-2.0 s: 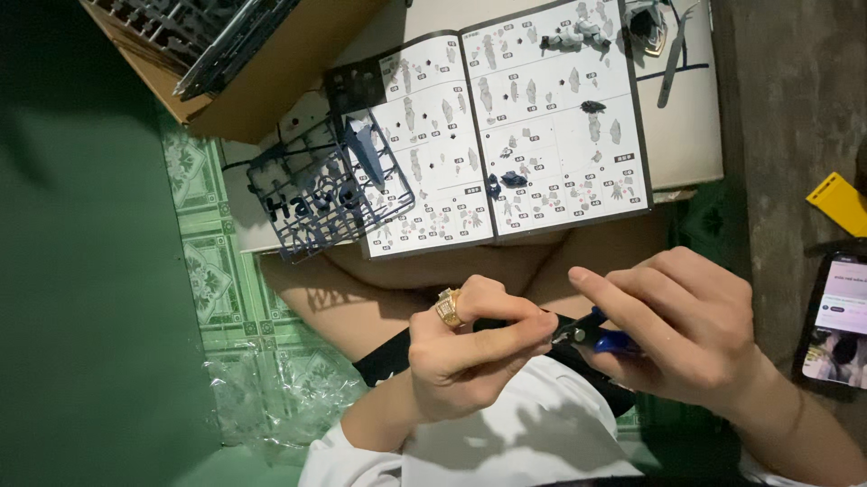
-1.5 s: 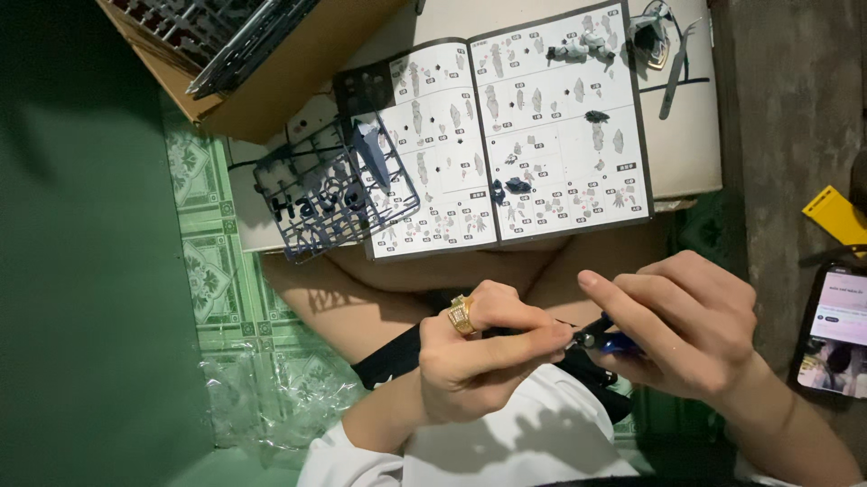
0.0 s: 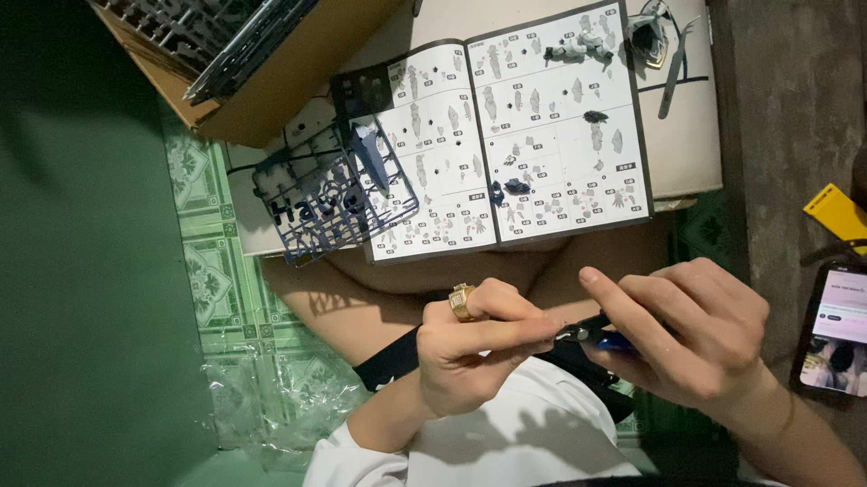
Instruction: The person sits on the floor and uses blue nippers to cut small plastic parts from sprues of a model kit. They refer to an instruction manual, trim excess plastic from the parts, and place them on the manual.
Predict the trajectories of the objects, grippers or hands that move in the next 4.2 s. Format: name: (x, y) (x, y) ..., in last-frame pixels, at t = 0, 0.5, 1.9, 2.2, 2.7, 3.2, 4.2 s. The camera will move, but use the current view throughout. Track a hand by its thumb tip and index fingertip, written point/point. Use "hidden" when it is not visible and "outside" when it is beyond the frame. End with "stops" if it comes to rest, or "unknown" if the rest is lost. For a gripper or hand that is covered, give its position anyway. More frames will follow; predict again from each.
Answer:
blue nippers: (603, 335) (620, 332) (598, 327) (595, 326) (600, 325) (592, 324) (594, 150)
tiny silver-white model part: (559, 335) (542, 328) (547, 334) (546, 331) (539, 325) (541, 330) (437, 251)
left hand: (545, 342)/(553, 327) (542, 336)/(539, 319) (539, 339)/(547, 328) (538, 334)/(546, 323) (535, 325)/(538, 315) (536, 331)/(539, 323) (429, 258)/(435, 247)
right hand: (589, 351)/(587, 273) (591, 338)/(597, 272) (583, 337)/(589, 270) (583, 332)/(590, 269) (582, 332)/(585, 263) (575, 332)/(580, 269) (580, 167)/(602, 127)

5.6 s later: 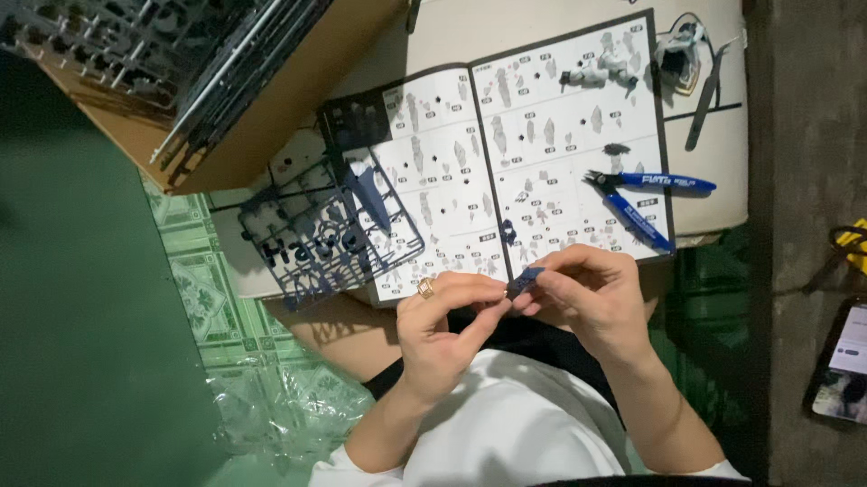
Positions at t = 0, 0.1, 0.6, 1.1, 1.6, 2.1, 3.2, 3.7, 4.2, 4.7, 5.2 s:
tiny silver-white model part: (507, 292) (505, 299) (516, 319) (516, 327) (517, 328) (515, 332) hidden (542, 278) (532, 298) (527, 315) (521, 307)
navy pointed armor piece: (526, 279) (526, 287) (523, 308) (525, 310) (525, 309) (528, 316) (544, 295) (552, 278) (541, 291) (538, 305) (539, 314)
left hand: (507, 303)/(499, 295) (505, 310)/(497, 301) (510, 321)/(508, 319) (514, 328)/(510, 325) (516, 329)/(511, 326) (513, 329)/(512, 326) (532, 300)/(533, 299) (540, 281)/(535, 274) (528, 302)/(527, 300) (510, 312)/(528, 308) (513, 303)/(521, 296)
right hand: (540, 277)/(537, 279) (542, 287)/(536, 285) (533, 310)/(528, 308) (535, 309)/(534, 310) (535, 310)/(532, 309) (534, 316)/(535, 314) (539, 302)/(546, 297) (563, 282)/(562, 280) (556, 291)/(554, 292) (543, 307)/(543, 305) (543, 313)/(544, 314)

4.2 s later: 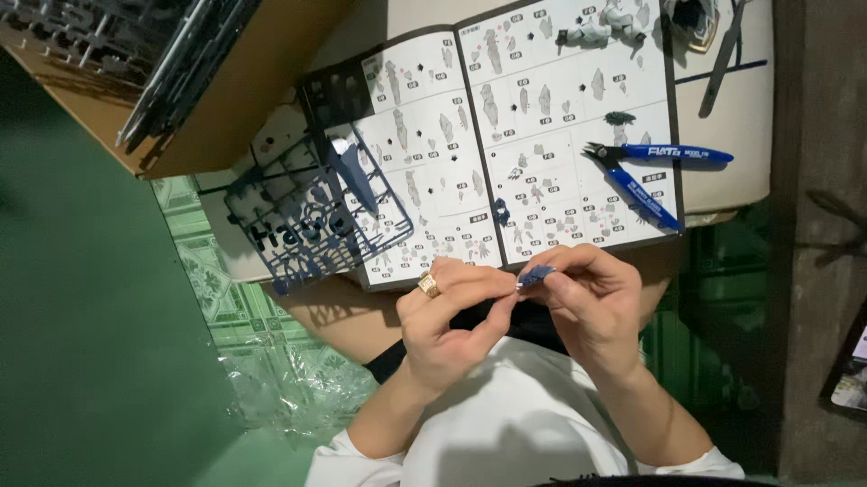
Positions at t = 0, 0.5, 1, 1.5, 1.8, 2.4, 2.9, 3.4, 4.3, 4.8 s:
tiny silver-white model part: (519, 285) (513, 304) (511, 294) (516, 302) (520, 312) (514, 312) (517, 311) (520, 310) (536, 244) (536, 257)
navy pointed armor piece: (534, 276) (529, 292) (527, 302) (531, 303) (534, 301) (530, 301) (529, 304) (531, 299) (545, 242) (546, 247)
left hand: (515, 289)/(513, 288) (497, 300)/(513, 297) (503, 290)/(512, 282) (505, 300)/(507, 290) (515, 313)/(512, 307) (511, 314)/(506, 316) (515, 313)/(516, 316) (519, 307)/(511, 304) (536, 252)/(531, 239) (513, 255)/(523, 260)
right hand: (550, 276)/(548, 277) (534, 293)/(535, 291) (532, 301)/(534, 302) (536, 299)/(540, 305) (542, 302)/(544, 301) (538, 300)/(540, 303) (534, 306)/(538, 305) (538, 299)/(541, 303) (553, 244)/(557, 245) (561, 240)/(555, 255)

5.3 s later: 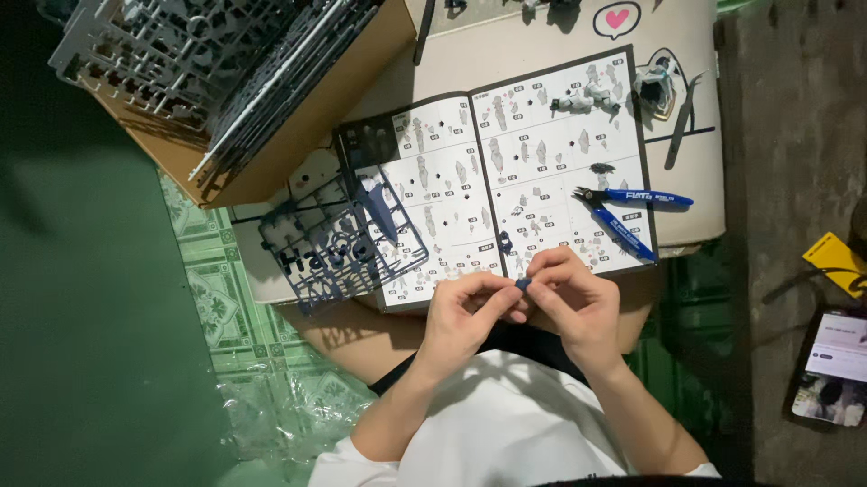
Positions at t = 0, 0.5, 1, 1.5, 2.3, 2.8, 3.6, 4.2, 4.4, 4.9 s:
tiny silver-white model part: (538, 295) (540, 315) (551, 340) (537, 296) (537, 237) stops
navy pointed armor piece: (523, 284) (544, 304) (551, 327) (543, 289) (540, 227) stops
small navy model part: (504, 243) (504, 243) (504, 243) (504, 243) (504, 243) (504, 243) (506, 240) (502, 229) (511, 226) (505, 238)
dark gray oval model part: (601, 168) (601, 168) (601, 168) (601, 168) (601, 168) (601, 168) (601, 168) (601, 168) (601, 168) (575, 218)
left hand: (518, 291)/(523, 292) (529, 326)/(535, 311) (547, 360)/(537, 336) (532, 300)/(533, 294) (517, 210)/(514, 213) (521, 273)/(521, 271) (514, 244)/(510, 238) (498, 239)/(500, 230) (505, 236)/(505, 229) (501, 248)/(498, 233)
right hand: (530, 286)/(530, 290) (548, 295)/(546, 312) (549, 318)/(545, 328) (542, 292)/(541, 290) (546, 226)/(550, 225) (534, 274)/(520, 269) (566, 213)/(557, 207) (572, 213)/(576, 190) (603, 212)/(625, 184) (606, 167)/(596, 158)

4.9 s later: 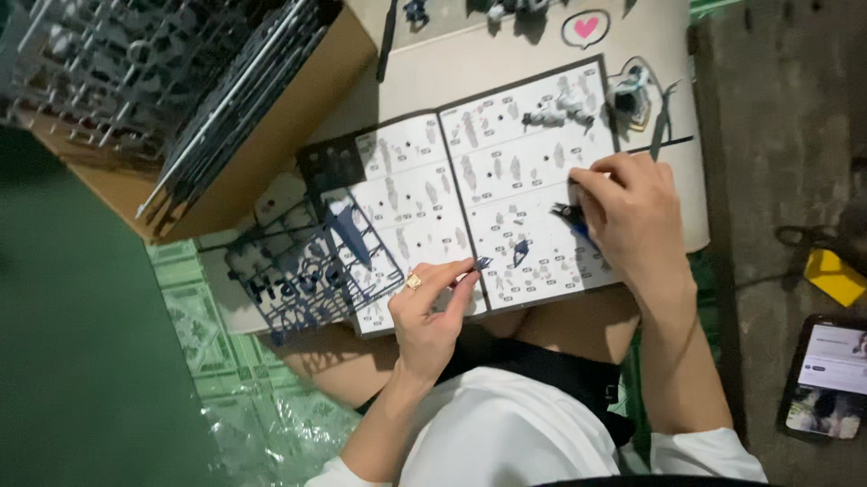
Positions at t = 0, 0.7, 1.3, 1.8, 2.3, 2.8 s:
small navy model part: (481, 264) (499, 345) (496, 347) (503, 351) (512, 358) (512, 359)
dark gray oval model part: (553, 238) (514, 325) hidden hidden hidden hidden
left hand: (476, 276)/(472, 261) (501, 361)/(489, 360) (491, 362)/(483, 369) (491, 364)/(489, 372) (499, 371)/(491, 374) (496, 372)/(493, 373)
right hand: (583, 185)/(572, 176) (521, 333)/(515, 324) (509, 345)/(498, 339) (512, 355)/(505, 342) (520, 361)/(514, 348) (515, 361)/(508, 350)

